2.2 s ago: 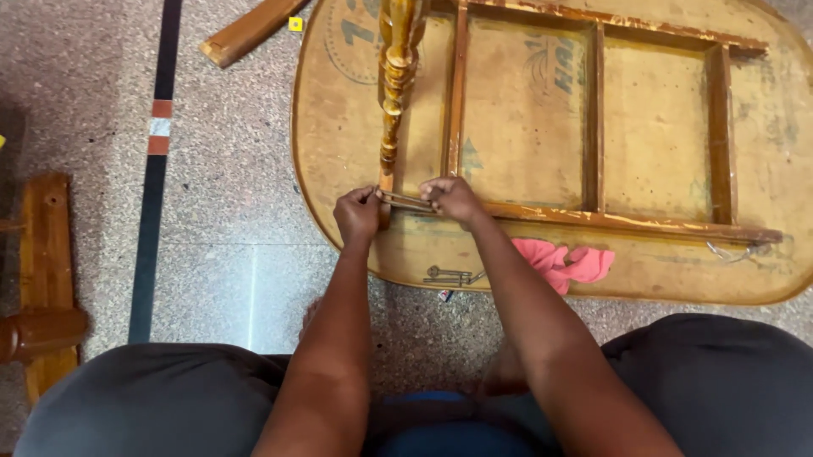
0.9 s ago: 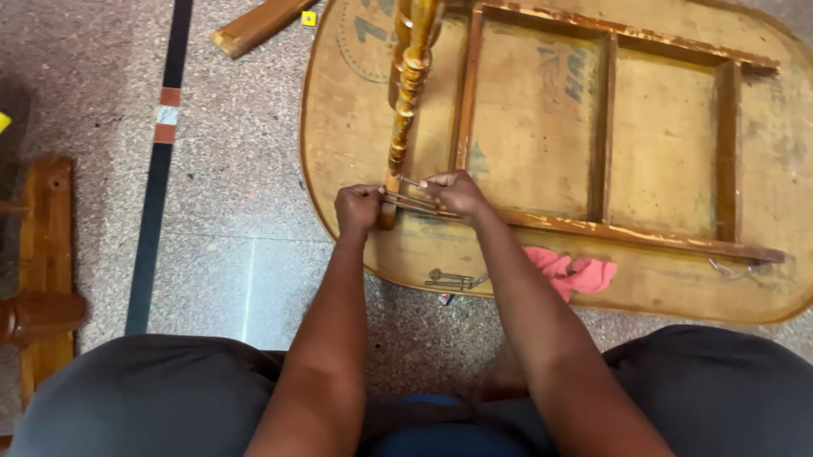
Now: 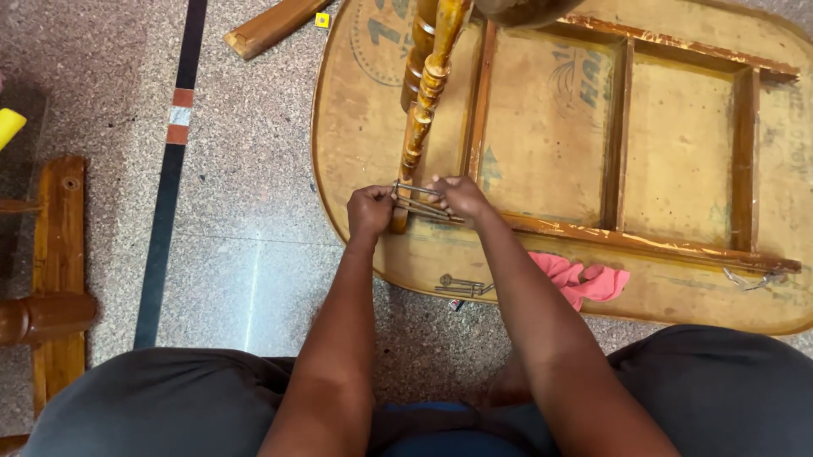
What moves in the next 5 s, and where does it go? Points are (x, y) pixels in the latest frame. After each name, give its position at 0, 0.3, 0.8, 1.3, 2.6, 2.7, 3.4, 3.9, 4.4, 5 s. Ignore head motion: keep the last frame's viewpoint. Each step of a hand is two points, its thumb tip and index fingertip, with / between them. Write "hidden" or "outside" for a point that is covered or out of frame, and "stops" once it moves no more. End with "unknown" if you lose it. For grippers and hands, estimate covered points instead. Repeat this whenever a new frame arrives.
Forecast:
long metal bolt: (419, 212) (421, 211) (423, 224) hidden (514, 179) (504, 184) (436, 205) (399, 195) (371, 192) (374, 195)
long metal bolt: (420, 206) (422, 205) (424, 220) hidden (535, 154) stops
long metal bolt: (417, 189) (417, 188) (423, 179) (506, 148) (553, 130) stops
long metal bolt: (486, 288) (486, 288) (486, 288) (486, 288) (486, 288) (486, 288) (509, 289) (498, 253) (474, 259) (474, 259)
left hand: (394, 193)/(392, 192) (395, 195)/(393, 193) (404, 205)/(400, 207) (457, 202)/(451, 209) (509, 158)/(505, 150) (496, 162)/(495, 158) (442, 167)/(446, 166) (390, 160)/(393, 160) (346, 179)/(344, 175) (356, 179)/(353, 182)
right hand: (435, 177)/(429, 190) (442, 170)/(432, 188) (445, 181)/(440, 181) (531, 163)/(526, 162) (526, 186)/(521, 190) (515, 196)/(509, 200) (528, 291)/(526, 280) (513, 267)/(511, 258) (489, 230)/(489, 228) (474, 206)/(480, 206)

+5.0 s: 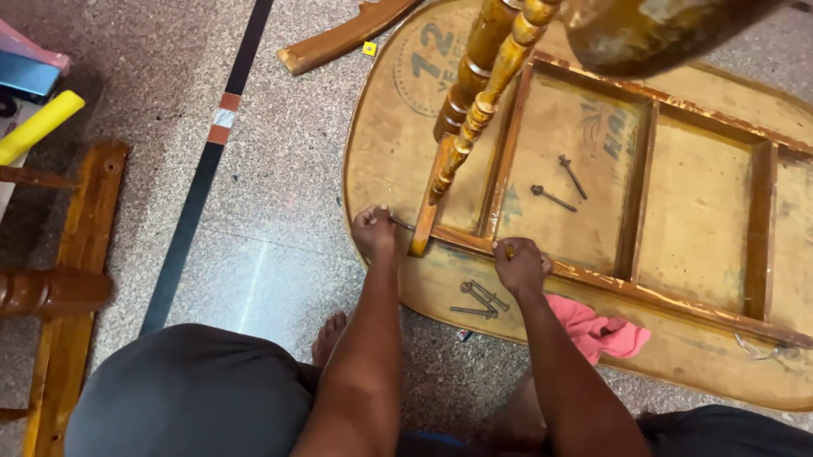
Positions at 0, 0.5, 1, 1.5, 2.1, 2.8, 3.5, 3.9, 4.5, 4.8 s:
left hand: (383, 206)/(380, 209) (381, 208)/(377, 212) (381, 219)/(375, 219) (402, 228)/(369, 218) (403, 224)/(371, 215) (404, 223)/(371, 218) (405, 221)/(373, 218) (404, 220)/(370, 214) (409, 222)/(398, 224) (398, 215)/(403, 229)

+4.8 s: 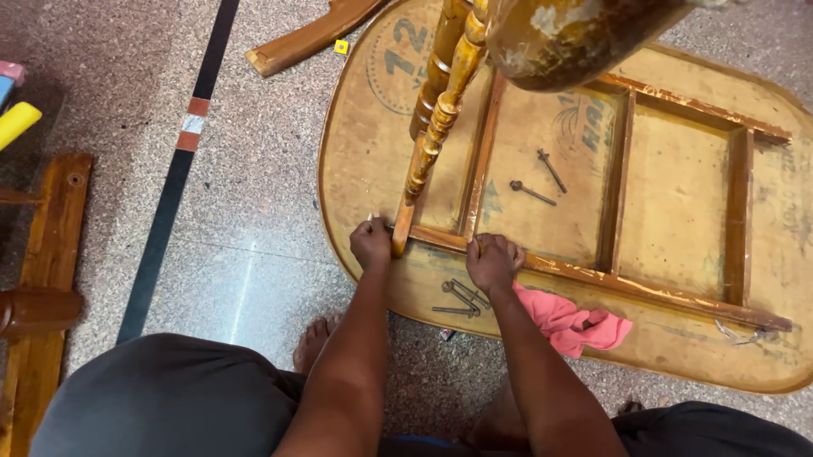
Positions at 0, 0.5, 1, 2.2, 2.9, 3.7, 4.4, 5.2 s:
oval wooden table: (587, 178) (587, 178) (587, 178) (621, 178) (617, 175) (601, 163) (547, 166) (570, 178)
long metal bolt: (386, 227) (389, 222) (392, 227) (395, 231) (395, 231) (395, 231) (395, 231) (407, 247)
left hand: (378, 215)/(384, 229) (388, 212)/(381, 230) (384, 216)/(381, 226) (338, 211)/(328, 235) (334, 216)/(320, 235) (348, 259)/(346, 266) (335, 256)/(335, 265) (401, 248)/(397, 248)
right hand: (471, 242)/(477, 239) (469, 239)/(475, 237) (466, 250)/(483, 238) (473, 260)/(484, 268) (455, 254)/(460, 235) (458, 261)/(461, 239) (402, 66)/(407, 71) (401, 206)/(423, 190)

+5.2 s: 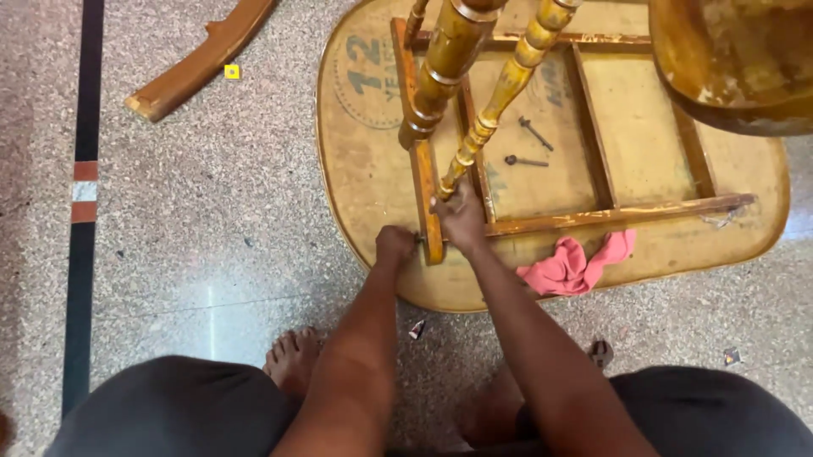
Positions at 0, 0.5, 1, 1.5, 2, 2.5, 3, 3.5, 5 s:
oval wooden table: (561, 133) (570, 117) stops
left hand: (413, 240)/(408, 242) (409, 226)/(415, 234) (409, 230)/(414, 230) (412, 229)/(415, 224) (412, 234)/(414, 231) stops
right hand: (431, 197)/(444, 178) (423, 253)/(445, 217) stops

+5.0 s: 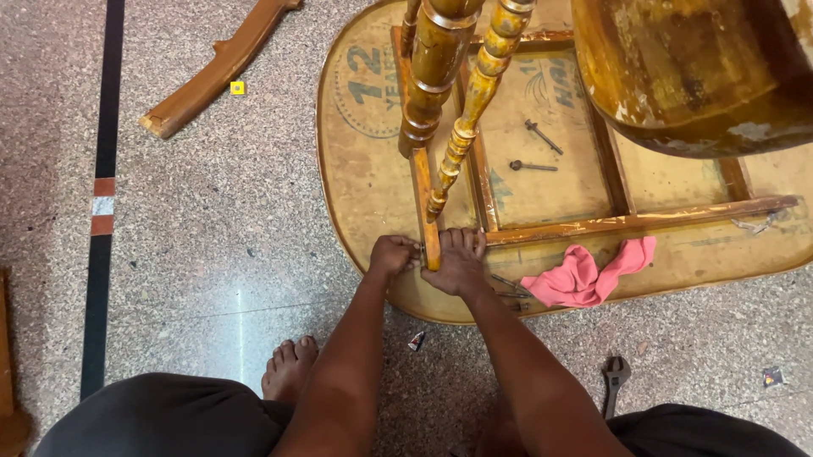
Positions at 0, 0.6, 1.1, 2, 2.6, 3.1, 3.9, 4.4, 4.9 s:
right hand: (423, 273)/(443, 234) (423, 274)/(444, 235) (424, 275)/(444, 235) (423, 274)/(442, 236) (422, 276)/(443, 235) (422, 276)/(442, 237) (423, 275)/(442, 235) (409, 252)/(433, 211) (428, 267)/(445, 222)

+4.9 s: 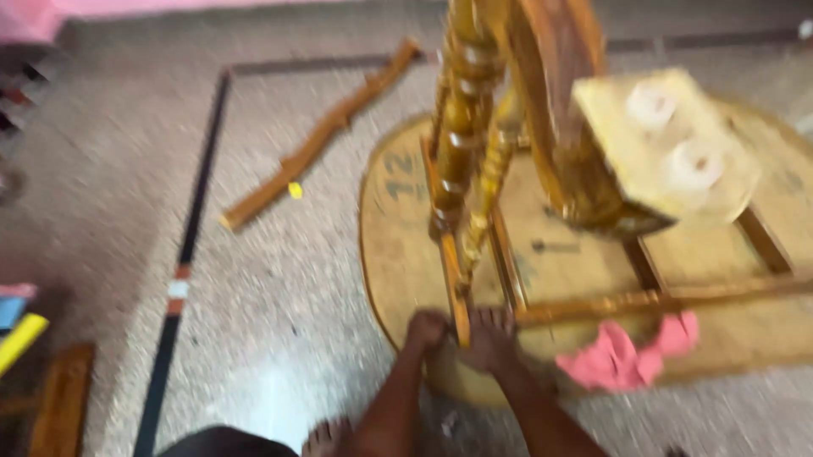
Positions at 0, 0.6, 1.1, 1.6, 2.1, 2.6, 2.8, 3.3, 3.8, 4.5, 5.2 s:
right hand: (456, 350)/(471, 305) (459, 360)/(474, 320) stops

